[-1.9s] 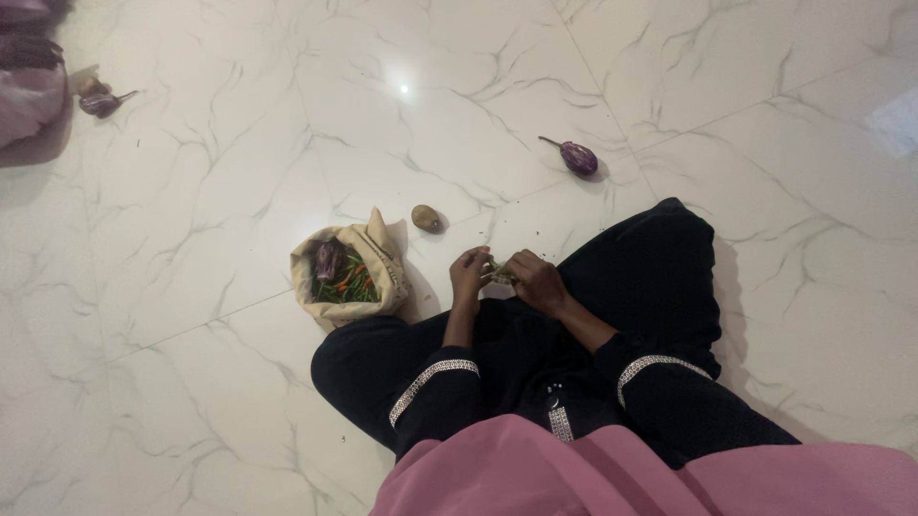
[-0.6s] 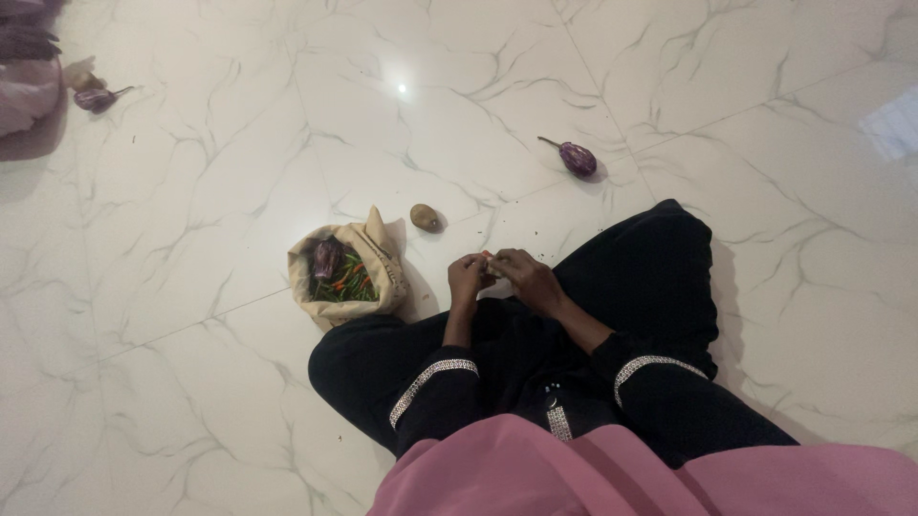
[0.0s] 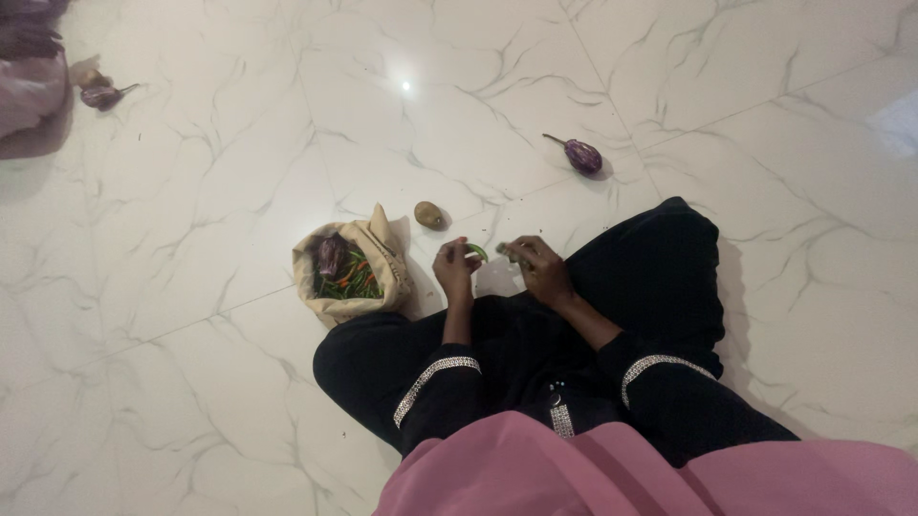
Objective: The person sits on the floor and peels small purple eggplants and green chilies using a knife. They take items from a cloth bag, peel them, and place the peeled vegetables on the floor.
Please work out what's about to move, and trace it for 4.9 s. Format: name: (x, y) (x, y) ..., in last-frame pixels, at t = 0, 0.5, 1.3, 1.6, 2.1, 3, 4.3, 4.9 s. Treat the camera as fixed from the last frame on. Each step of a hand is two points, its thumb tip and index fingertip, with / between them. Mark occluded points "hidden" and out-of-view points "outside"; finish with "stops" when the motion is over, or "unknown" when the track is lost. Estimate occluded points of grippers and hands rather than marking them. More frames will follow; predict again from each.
small greenish scrubbing rag: (511, 254) (491, 264) (487, 258) (484, 257) (483, 256) (492, 254) (483, 258) (483, 259)
left hand: (465, 240)/(471, 241) (470, 246)/(473, 246) (476, 246)/(482, 246) (469, 243)/(476, 244) (470, 244)/(478, 245) (479, 247)/(493, 248) (475, 247)/(485, 245) (471, 245)/(477, 243)
right hand: (520, 260)/(506, 243) (500, 280)/(489, 263) (497, 272)/(489, 254) (495, 274)/(487, 258) (495, 274)/(485, 257) (508, 266)/(498, 247) (500, 273)/(487, 257) (505, 271)/(487, 256)

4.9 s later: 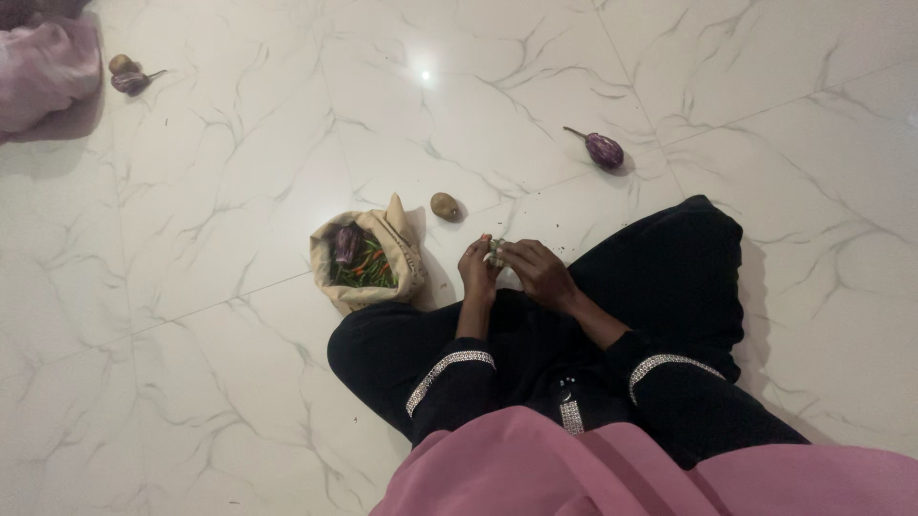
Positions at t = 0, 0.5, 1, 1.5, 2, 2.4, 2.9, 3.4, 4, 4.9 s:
small purple striped eggplant: (347, 244) (347, 244) (347, 244) (347, 244) (347, 244) (347, 244) (347, 244) (345, 242) (322, 231) (514, 271)
curved green chili: hidden hidden hidden hidden hidden (507, 246) (564, 231) (552, 232) stops
small greenish scrubbing rag: (496, 254) (500, 257) (509, 253) (516, 254) (523, 255) (528, 256) (576, 239) (582, 241) (567, 235) (502, 237)
left hand: (485, 239)/(491, 237) (490, 242)/(495, 239) (502, 243)/(504, 243) (499, 240)/(507, 248) (501, 244)/(508, 247) (498, 238)/(502, 238) (409, 222)/(398, 214) (362, 250)/(331, 237) (334, 219)/(311, 232) (491, 249)/(510, 240)
right hand: (518, 266)/(501, 250) (519, 266)/(502, 249) (521, 262)/(509, 243) (525, 263)/(508, 242) (525, 264)/(509, 243) (534, 256)/(530, 249) (568, 247)/(583, 240) (582, 242)/(586, 230) (578, 235)/(573, 224) (527, 260)/(506, 235)

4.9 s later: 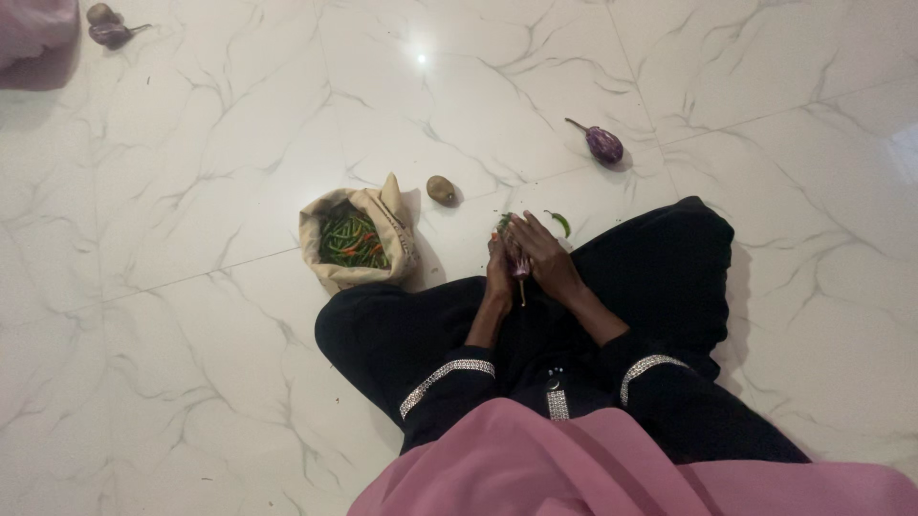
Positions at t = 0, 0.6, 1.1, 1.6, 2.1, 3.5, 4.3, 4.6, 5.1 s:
small purple striped eggplant: (518, 259) (518, 259) (509, 255) (484, 255) (502, 247) (494, 250) (502, 248) (498, 243) (514, 249)
small greenish scrubbing rag: (506, 224) (512, 223) (502, 228) (484, 244) hidden (490, 234) (502, 228) (504, 236) (517, 223)
left hand: (493, 235)/(512, 227) (511, 236)/(511, 227) (501, 236)/(499, 230) (465, 235)/(488, 233) (487, 233)/(498, 234) (477, 233)/(493, 227) (487, 235)/(506, 235) (493, 228)/(490, 228) (505, 237)/(510, 231)
right hand: (529, 249)/(511, 222) (533, 249)/(516, 222) (517, 254)/(506, 229) (517, 268)/(489, 248) (534, 262)/(510, 233) (512, 265)/(496, 240) (535, 253)/(508, 227) (538, 259)/(508, 233) (528, 256)/(522, 222)

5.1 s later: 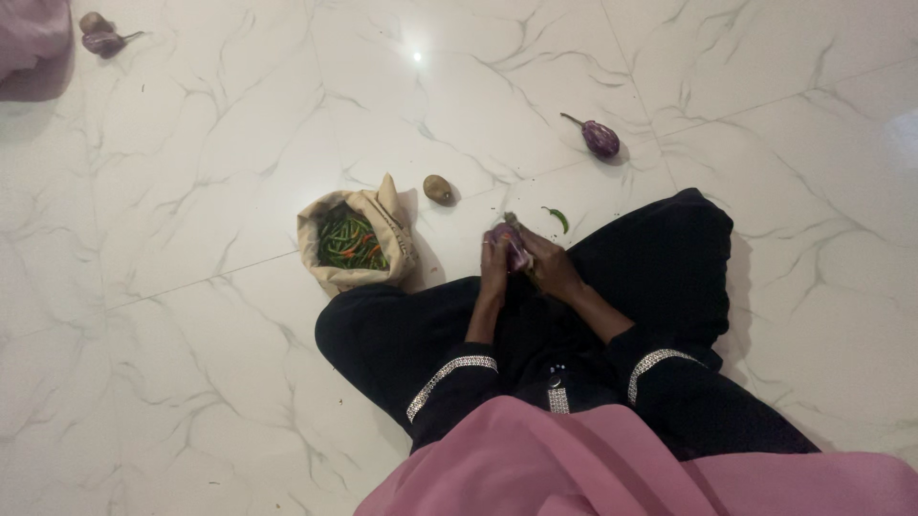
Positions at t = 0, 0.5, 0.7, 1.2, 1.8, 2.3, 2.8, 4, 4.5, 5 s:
small purple striped eggplant: (509, 248) (518, 261) (494, 252) (504, 254) (509, 255) (482, 240) (503, 249) (511, 257) (516, 257) (493, 252)
small greenish scrubbing rag: (511, 221) (509, 231) (492, 238) (500, 221) (500, 233) (493, 244) (507, 224) (502, 230) (504, 227) (494, 236)
left hand: (499, 235)/(504, 229) (502, 243)/(519, 244) (479, 237)/(500, 238) (491, 228)/(510, 232) (488, 240)/(517, 255) (469, 231)/(494, 231) (486, 235)/(499, 232) (509, 246)/(496, 238) (516, 243)/(510, 239) (488, 234)/(490, 239)
right hand: (523, 254)/(517, 220) (532, 246)/(516, 222) (532, 256)/(495, 245) (530, 246)/(507, 219) (507, 257)/(504, 228) (520, 262)/(499, 238) (537, 251)/(516, 223) (516, 263)/(511, 231) (517, 256)/(514, 227) (531, 266)/(503, 237)

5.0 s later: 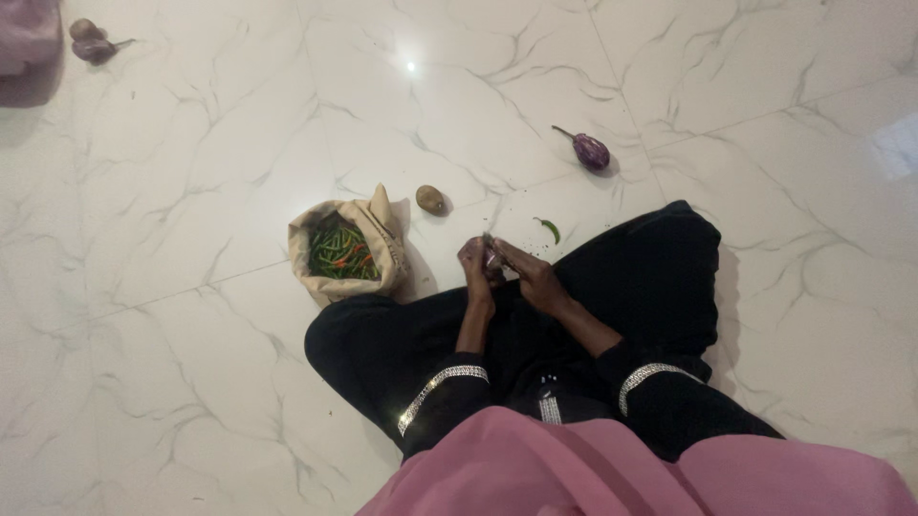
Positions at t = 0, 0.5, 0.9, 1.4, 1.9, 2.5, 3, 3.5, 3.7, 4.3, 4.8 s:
small purple striped eggplant: (488, 258) (488, 257) (513, 260) (510, 267) (475, 257) (490, 263) (501, 266) (511, 264) (491, 256) (485, 256) (509, 265)
small greenish scrubbing rag: (489, 242) (487, 243) (505, 231) (497, 239) (480, 249) (487, 252) (493, 239) (497, 237) (494, 243) (495, 245) (501, 233)
left hand: (483, 240)/(485, 245) (469, 247)/(482, 239) (492, 248)/(513, 251) (494, 250)/(509, 248) (460, 244)/(478, 235) (467, 251)/(489, 244) (488, 247)/(492, 243) (495, 246)/(508, 247) (472, 243)/(477, 243) (460, 246)/(495, 244) (490, 248)/(504, 242)
right hand: (525, 272)/(498, 242) (519, 270)/(497, 242) (525, 256)/(515, 228) (515, 258)/(508, 231) (518, 278)/(484, 258) (522, 281)/(493, 254) (518, 267)/(501, 235) (516, 262)/(510, 234) (512, 268)/(503, 242) (524, 270)/(498, 245) (517, 264)/(510, 234)

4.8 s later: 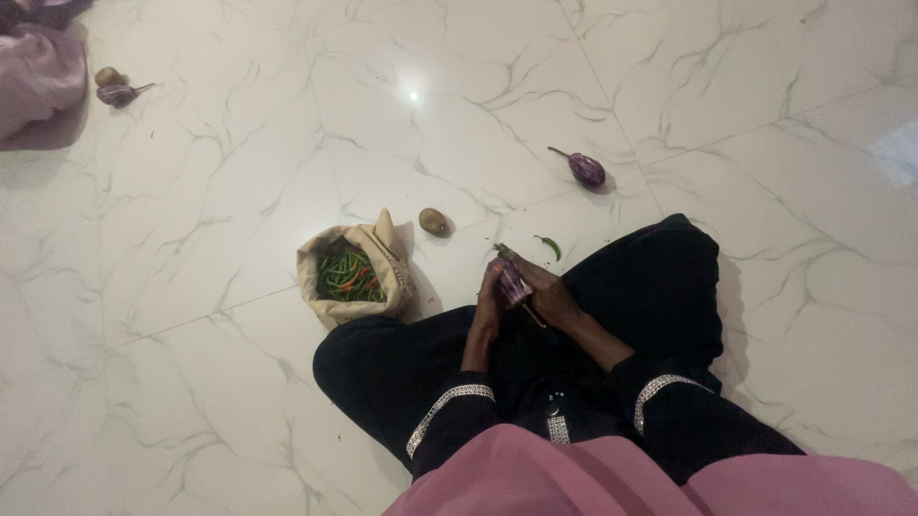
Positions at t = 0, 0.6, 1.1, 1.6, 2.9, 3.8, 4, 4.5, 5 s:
small purple striped eggplant: (512, 282) (496, 276) (481, 271) (486, 272) (493, 272) (486, 271) (496, 279) (481, 275) (519, 289)
small greenish scrubbing rag: (503, 251) (500, 251) (485, 268) (492, 265) (493, 250) (489, 261) (496, 258) (490, 270) (507, 262)
left hand: (493, 265)/(508, 260) (490, 261)/(490, 259) (469, 261)/(473, 258) (471, 260)/(489, 255) (470, 259)/(494, 254) (464, 262)/(486, 253) (480, 262)/(494, 259) (469, 263)/(483, 254) (506, 270)/(521, 274)
right hand: (520, 281)/(512, 251) (533, 287)/(504, 257) (517, 294)/(489, 276) (527, 294)/(493, 272) (507, 309)/(503, 256) (513, 309)/(496, 270) (510, 303)/(497, 263) (506, 321)/(490, 276) (514, 306)/(511, 255)

